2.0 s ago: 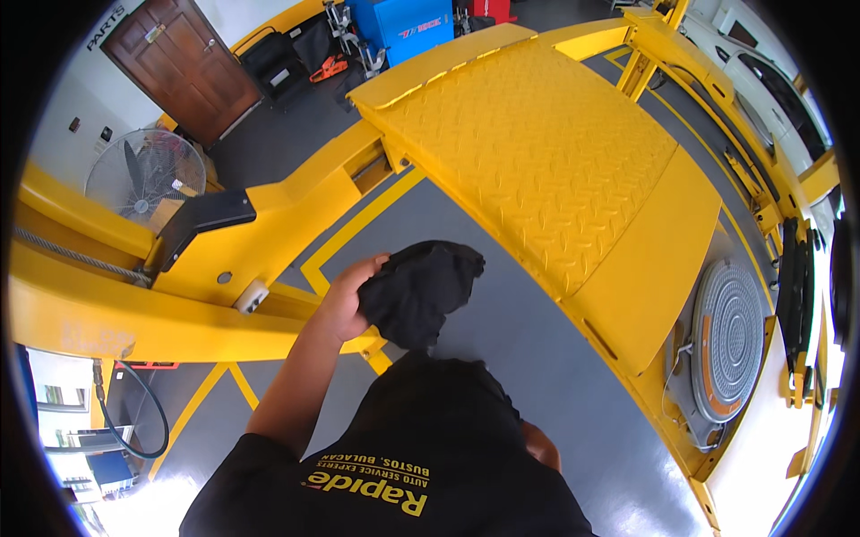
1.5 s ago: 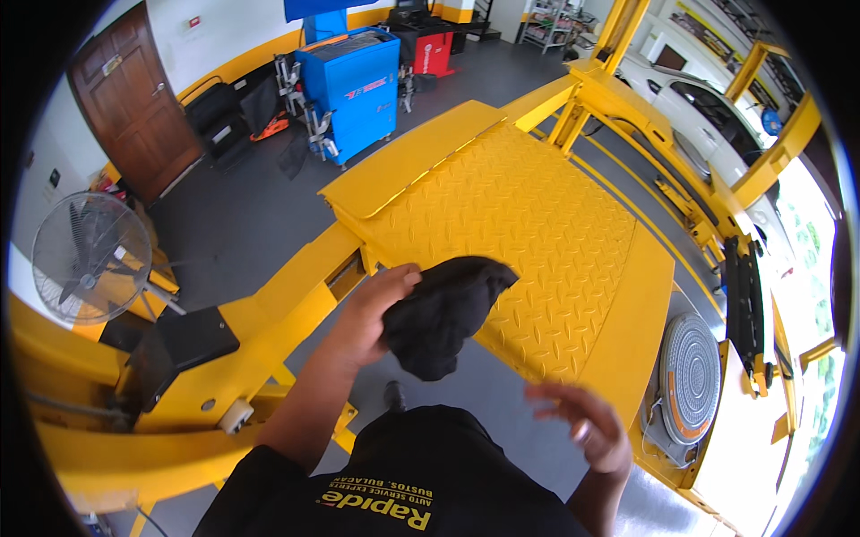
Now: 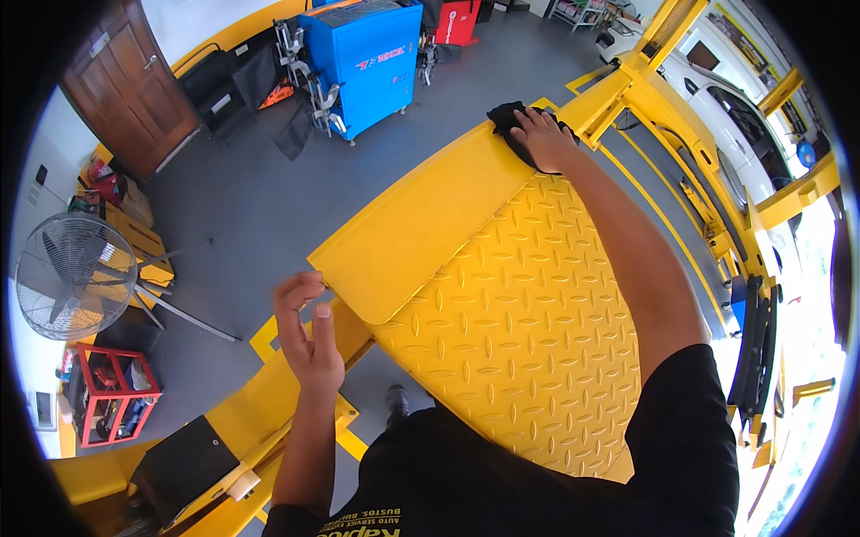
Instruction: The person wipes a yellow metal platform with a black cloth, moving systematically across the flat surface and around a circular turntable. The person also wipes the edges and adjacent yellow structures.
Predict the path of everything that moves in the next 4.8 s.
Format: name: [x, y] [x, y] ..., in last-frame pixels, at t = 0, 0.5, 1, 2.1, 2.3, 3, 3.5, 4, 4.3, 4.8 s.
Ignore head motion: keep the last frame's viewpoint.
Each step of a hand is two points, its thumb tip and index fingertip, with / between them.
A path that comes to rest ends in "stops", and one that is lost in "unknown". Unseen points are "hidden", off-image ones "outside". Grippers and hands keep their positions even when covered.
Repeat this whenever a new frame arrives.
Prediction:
black cloth: [524, 134] [416, 226] [453, 161] [436, 185] [445, 195] [515, 118] [511, 188] [529, 196] [394, 293] [401, 304]
yellow hinged wheel-stop flap: [423, 222] [423, 222] [423, 222] [423, 222] [423, 222] [423, 222] [433, 191] [429, 154] [405, 157] [408, 152]
left hand: [324, 302]/[322, 287] [327, 313]/[319, 298] [347, 313]/[338, 297] [356, 322]/[345, 303] [359, 316]/[350, 300] [372, 319]/[361, 298] [389, 297]/[373, 265] [317, 207]/[321, 217] [289, 217]/[297, 216] [289, 218]/[301, 197]
right hand: [527, 148]/[509, 131] [393, 246]/[381, 203] [431, 172]/[430, 161] [440, 208]/[425, 172] [432, 223]/[423, 186] [507, 109]/[520, 96] [515, 182]/[523, 148] [499, 203]/[518, 167] [397, 312]/[374, 266] [399, 309]/[383, 266]

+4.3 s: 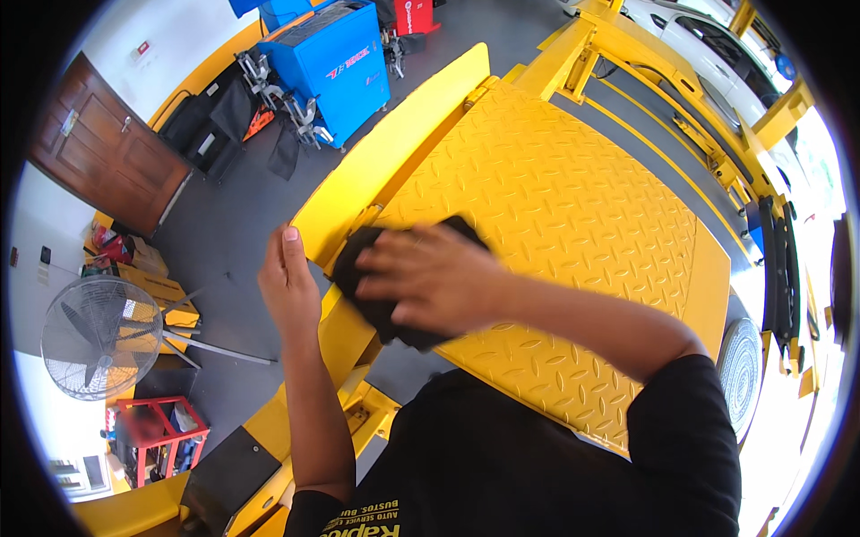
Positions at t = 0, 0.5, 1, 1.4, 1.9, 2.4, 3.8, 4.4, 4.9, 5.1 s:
black cloth: [400, 279] [410, 289] [527, 109] [482, 311] [557, 334] [557, 327] [696, 331] [685, 263] [621, 228] [636, 186]
yellow hinged wheel-stop flap: [387, 150] [390, 145] [390, 144] [374, 153] [398, 134] stops
left hand: [287, 228]/[297, 226] [286, 228]/[295, 208] [285, 225]/[290, 208] [291, 220]/[289, 202] [296, 248]/[288, 207] [381, 256]/[384, 227] [399, 249]/[395, 231] [396, 255]/[399, 234] [396, 264]/[399, 245] [402, 265]/[402, 249]
right hand: [407, 297]/[377, 258] [409, 294]/[386, 256] [499, 106]/[510, 86] [462, 338]/[446, 282] [526, 362]/[532, 301] [523, 338]/[545, 285] [660, 293]/[684, 274] [672, 269]/[676, 240] [609, 245]/[606, 205] [607, 173]/[621, 152]

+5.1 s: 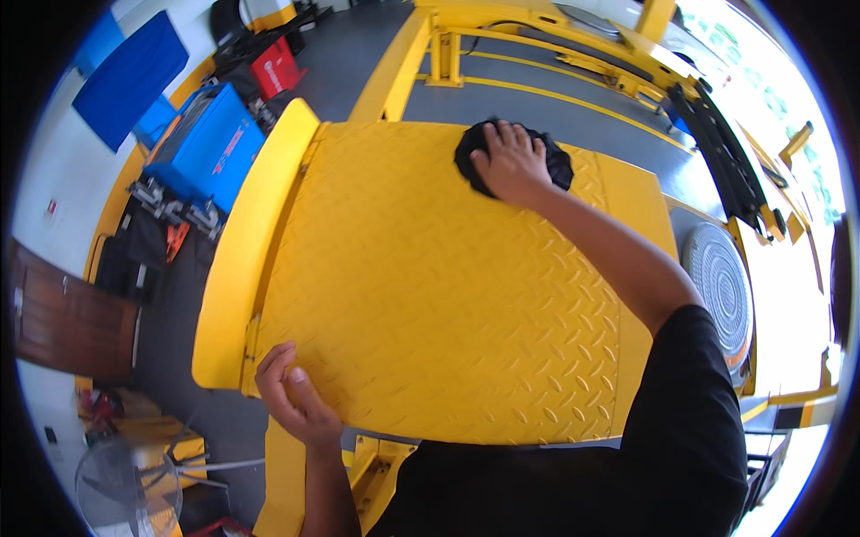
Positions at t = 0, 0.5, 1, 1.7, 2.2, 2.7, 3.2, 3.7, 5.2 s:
black cloth: [511, 160] [398, 140] [431, 146] [481, 385] [507, 390] [329, 341] [651, 392] [622, 371] [579, 216]
left hand: [294, 367]/[292, 350] [303, 364]/[291, 345] [304, 375]/[273, 337] [263, 371]/[248, 326] [252, 429]/[247, 384] [339, 457]/[346, 407] [659, 397]/[663, 363] [626, 375]/[628, 328] [613, 224]/[597, 183]
right hand: [472, 165]/[482, 132] [358, 157]/[363, 123] [392, 159]/[397, 125] [449, 428]/[423, 378] [474, 433]/[450, 392] [315, 401]/[289, 364] [603, 425]/[627, 372] [703, 410]/[702, 394] [700, 324]/[706, 303]

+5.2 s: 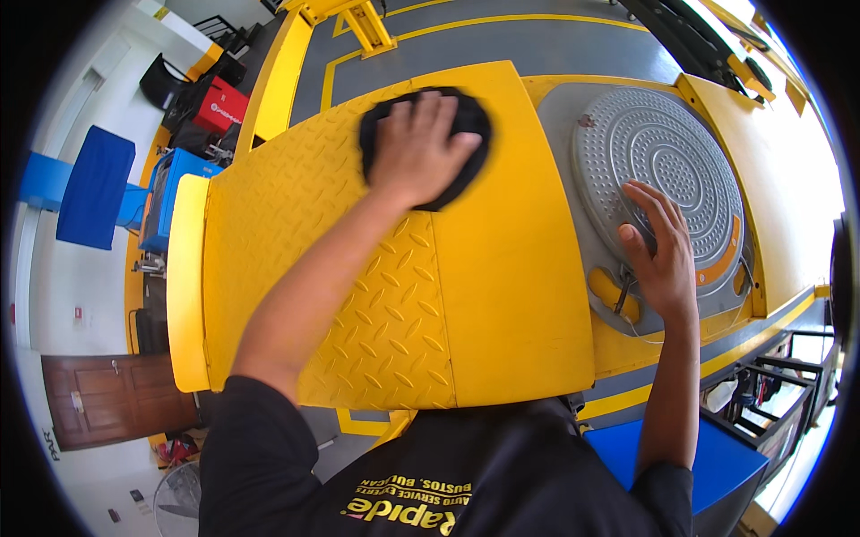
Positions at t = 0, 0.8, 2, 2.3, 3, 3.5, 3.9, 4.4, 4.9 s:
black cloth: [425, 148] [498, 185] [662, 294] [638, 348] [513, 346] [506, 256] [498, 197] [489, 141] [549, 372]
smooth yellow cover plate: [507, 242] [507, 242] [507, 242] [507, 253] [448, 163] [450, 116] [431, 96] [443, 80] [506, 229]
left hand: [466, 137]/[439, 101] [536, 199]/[536, 143] [529, 412]/[519, 380] [481, 386]/[501, 362] [304, 324]/[449, 206] [186, 266]/[455, 138] [153, 244]/[442, 115] [218, 212]/[445, 100] [380, 358]/[469, 287]
right hand: [619, 223]/[632, 188] [624, 208]/[635, 183] [701, 297]/[687, 259] [677, 335]/[661, 304] [522, 372]/[516, 328] [429, 183]/[422, 144] [461, 105]/[469, 81] [481, 160]/[485, 124] [566, 390]/[545, 374]

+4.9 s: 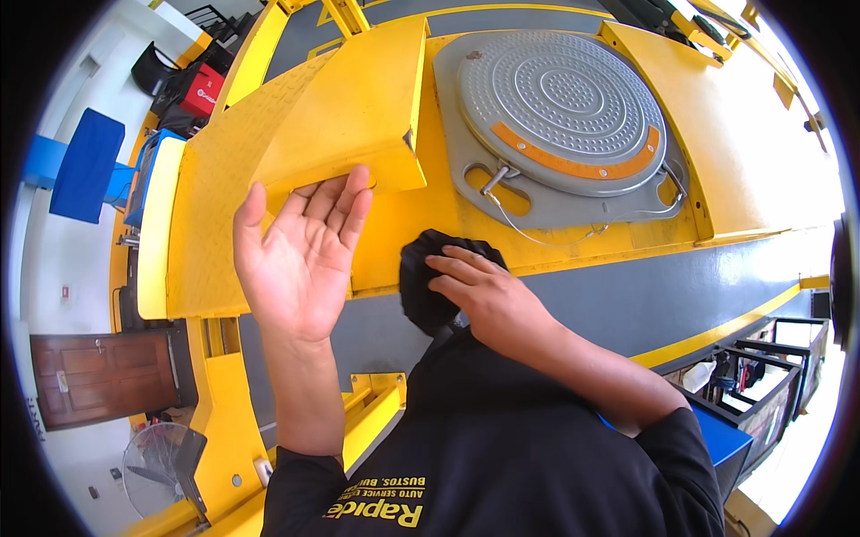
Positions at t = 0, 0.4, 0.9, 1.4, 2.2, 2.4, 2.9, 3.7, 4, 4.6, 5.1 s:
black cloth: [443, 278] [540, 300] [591, 302] [676, 274] [669, 277] [668, 263] [630, 238] [647, 170] [657, 167] [489, 194] [634, 178]
smooth yellow cover plate: [356, 114] [383, 160] [396, 163] [439, 147] stops
gray round turntable plate: [562, 105] [562, 105] [562, 105] [562, 105] [568, 111] [563, 106] [566, 106] [554, 81] [537, 64] [546, 64] [536, 60]
left hand: [243, 187]/[327, 158] [329, 273]/[378, 250] [366, 287]/[399, 271] [464, 346]/[464, 321] [513, 237]/[526, 197] [509, 223]/[522, 186] [527, 227]/[536, 190] [520, 181]/[531, 159] [501, 145]/[510, 124] [492, 134]/[493, 121] [494, 148]/[482, 122]
right hand: [464, 300]/[439, 280] [567, 292]/[541, 259] [615, 296]/[593, 257] [695, 273]/[690, 249] [690, 273]/[685, 255] [687, 260]/[687, 240] [618, 258]/[630, 233] [663, 168]/[668, 168] [670, 174]/[677, 154] [456, 223]/[452, 200] [625, 199]/[630, 166]

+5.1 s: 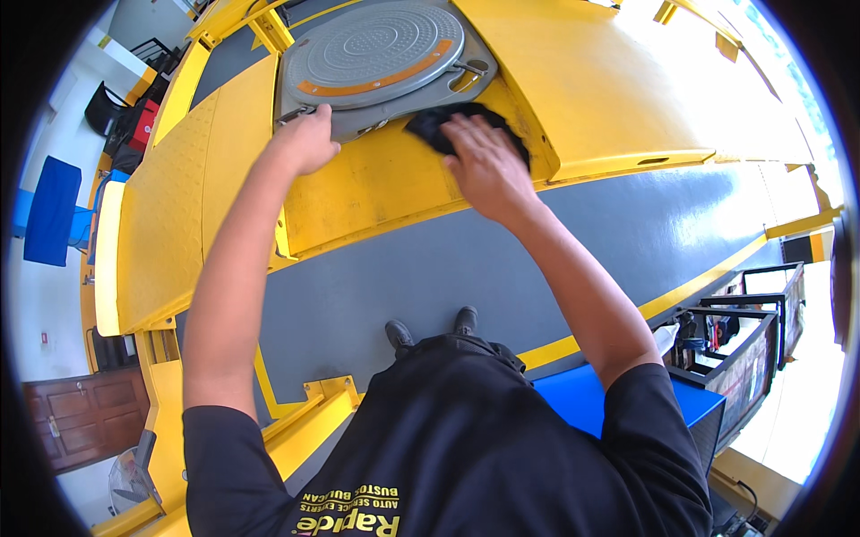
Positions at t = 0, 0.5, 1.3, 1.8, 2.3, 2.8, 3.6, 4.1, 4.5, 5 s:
black cloth: [468, 134] [451, 88] [499, 202] [466, 105] [308, 164] [320, 100] [306, 201] [310, 233] [419, 236] [427, 256]
gray round turntable plate: [376, 54] [377, 57] [399, 130] [390, 133] stops
left hand: [330, 144]/[322, 124] [338, 153]/[328, 121] [367, 277]/[357, 246] [352, 305]/[341, 272] [267, 228]/[257, 206] [276, 230]/[264, 203] [231, 224]/[237, 197] [245, 188]/[262, 167] [288, 191]/[298, 168] [307, 202]/[323, 179]
right hand: [460, 157]/[462, 124] [468, 104]/[469, 86] [538, 225]/[525, 205] [468, 133]/[485, 84] [328, 188]/[309, 158] [333, 100]/[330, 87] [314, 246]/[313, 235] [312, 278]/[307, 257] [420, 283]/[420, 259] [443, 296]/[421, 256]

